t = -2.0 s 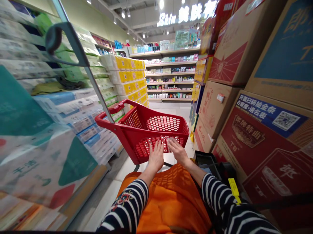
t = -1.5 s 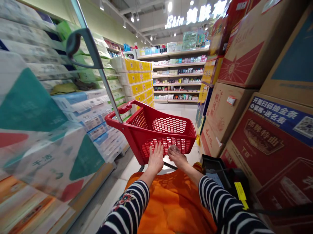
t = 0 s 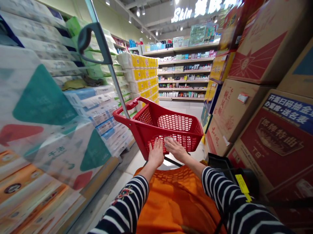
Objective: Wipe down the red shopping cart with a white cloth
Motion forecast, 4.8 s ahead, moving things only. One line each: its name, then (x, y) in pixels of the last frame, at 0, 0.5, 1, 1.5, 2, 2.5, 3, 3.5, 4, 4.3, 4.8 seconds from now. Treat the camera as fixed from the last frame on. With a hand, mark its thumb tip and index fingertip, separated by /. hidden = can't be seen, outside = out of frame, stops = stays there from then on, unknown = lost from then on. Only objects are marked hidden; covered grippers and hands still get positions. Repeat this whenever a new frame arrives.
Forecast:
white cloth: (168, 140) (165, 145) (162, 140) (152, 129) (145, 133) (144, 142) (141, 142) (152, 128) (163, 132) (171, 143) (180, 135)
left hand: (162, 152)/(162, 141) (153, 153)/(154, 141) (151, 152)/(152, 140) (144, 147)/(144, 136) (139, 149)/(139, 139) (136, 151)/(136, 141) (131, 154)/(130, 141) (142, 150)/(142, 138) (156, 152)/(157, 140) (162, 153)/(164, 141) (169, 149)/(171, 137)
right hand: (169, 149)/(163, 146) (165, 152)/(160, 150) (162, 149)/(158, 146) (153, 137)/(147, 135) (147, 142)/(141, 138) (144, 150)/(141, 148) (141, 149)/(139, 148) (153, 137)/(148, 134) (165, 142)/(159, 139) (171, 151)/(167, 148) (180, 143)/(175, 139)

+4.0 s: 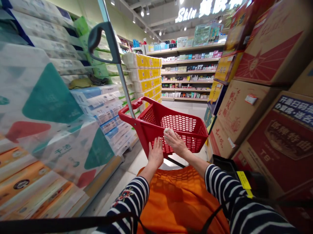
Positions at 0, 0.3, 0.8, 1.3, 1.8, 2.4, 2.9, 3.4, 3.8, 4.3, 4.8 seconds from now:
red shopping cart: (166, 129) (166, 129) (166, 129) (166, 129) (166, 129) (164, 129) (169, 130) (174, 132) (179, 133) (181, 134) (183, 133)
white cloth: (168, 133) (175, 143) (185, 136) (196, 134) (198, 139) (200, 132) (184, 131) (186, 128) (161, 125) (148, 123) (148, 123)
left hand: (160, 153)/(162, 140) (167, 154)/(169, 142) (174, 150)/(176, 138) (182, 151)/(185, 139) (181, 151)/(184, 140) (155, 136)/(156, 124) (158, 139)/(158, 127) (143, 135)/(141, 122) (149, 135)/(149, 121) (142, 132)/(142, 119) (138, 134)/(138, 119)
right hand: (170, 143)/(164, 139) (176, 151)/(171, 149) (185, 144)/(180, 140) (193, 143)/(189, 137) (194, 146)/(192, 141) (200, 137)/(199, 130) (185, 137)/(181, 130) (188, 132)/(185, 125) (163, 132)/(158, 123) (150, 134)/(145, 124) (149, 133)/(143, 124)

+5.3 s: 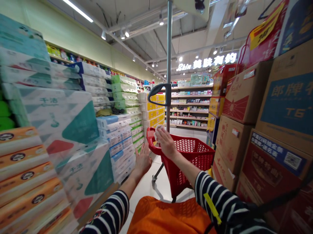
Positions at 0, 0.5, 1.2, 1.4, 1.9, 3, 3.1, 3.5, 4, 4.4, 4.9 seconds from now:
white cloth: (159, 131) (163, 140) (164, 139) (166, 119) (164, 139) (162, 146) (162, 147) (163, 150) (168, 151) (185, 156) (184, 156)
left hand: (148, 158)/(148, 144) (157, 154)/(159, 141) (159, 154)/(160, 141) (162, 151)/(160, 138) (160, 152)/(159, 139) (151, 153)/(153, 143) (152, 151)/(154, 143) (153, 152)/(155, 147) (159, 153)/(160, 149) (168, 154)/(169, 145) (176, 152)/(175, 145)
right hand: (160, 139)/(154, 133) (167, 149)/(160, 145) (170, 147)/(163, 144) (170, 129)/(163, 124) (170, 146)/(163, 143) (162, 157)/(159, 148) (163, 156)/(159, 148) (165, 159)/(161, 151) (173, 160)/(168, 151) (187, 160)/(184, 149) (185, 158)/(181, 148)

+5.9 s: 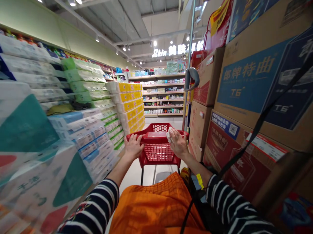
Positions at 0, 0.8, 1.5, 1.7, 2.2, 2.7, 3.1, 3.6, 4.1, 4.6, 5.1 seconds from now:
red shopping cart: (157, 143) (158, 142) (161, 145) (164, 144) (162, 144) stops
white cloth: (170, 135) (158, 132) (153, 134) (152, 130) (153, 133) (164, 131) (168, 130) (163, 130) (141, 134) (138, 134) (155, 132)
left hand: (143, 143)/(142, 136) (144, 148)/(143, 136) (143, 143)/(141, 134) (150, 135)/(150, 126) (155, 137)/(155, 129) (167, 137)/(168, 131) (171, 137)/(172, 131) (167, 137)/(168, 130) (143, 139)/(143, 132) (139, 137)/(140, 132) (159, 138)/(161, 132)
right hand: (172, 140)/(169, 132) (159, 137)/(157, 130) (151, 138)/(151, 130) (149, 134)/(150, 130) (174, 140)/(174, 131) (179, 140)/(179, 130) (176, 139)/(173, 130) (177, 139)/(175, 130) (176, 140)/(174, 130) (173, 141)/(170, 131) (175, 140)/(173, 131)

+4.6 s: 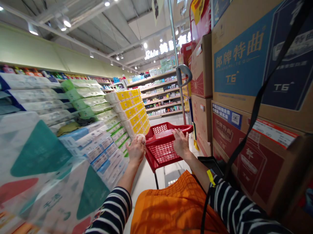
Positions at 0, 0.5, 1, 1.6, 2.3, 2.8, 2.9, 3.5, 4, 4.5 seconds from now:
white cloth: (140, 139) (157, 135) (144, 137) (153, 133) (181, 130) (159, 132) (164, 131) (162, 131) (139, 138) (147, 136)
left hand: (142, 142)/(142, 137) (162, 140)/(162, 134) (145, 142)/(146, 136) (157, 138)/(154, 132) (185, 137)/(186, 130) (162, 139)/(162, 133) (167, 139)/(168, 133) (167, 139)/(168, 132) (143, 144)/(142, 137) (149, 143)/(150, 136)
right hand: (177, 140)/(172, 131) (179, 140)/(175, 131) (179, 139)/(176, 130) (179, 137)/(176, 130) (188, 135)/(187, 126) (179, 136)/(175, 126) (176, 137)/(171, 127) (173, 139)/(166, 130) stops

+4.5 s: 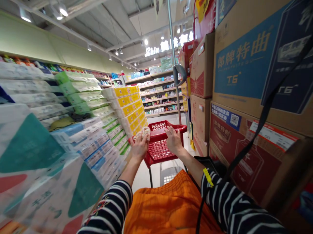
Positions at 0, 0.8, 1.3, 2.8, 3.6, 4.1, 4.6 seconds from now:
white cloth: (144, 134) (160, 128) (162, 135) (151, 135) (162, 130) (154, 132) (159, 131)
left hand: (147, 141)/(147, 134) (154, 128)/(155, 123) unknown
right hand: (170, 138)/(163, 129) (165, 130)/(166, 123) (166, 128)/(165, 128) (171, 131)/(168, 127) (172, 134)/(170, 124) (166, 133)/(160, 125) (159, 134)/(159, 131)

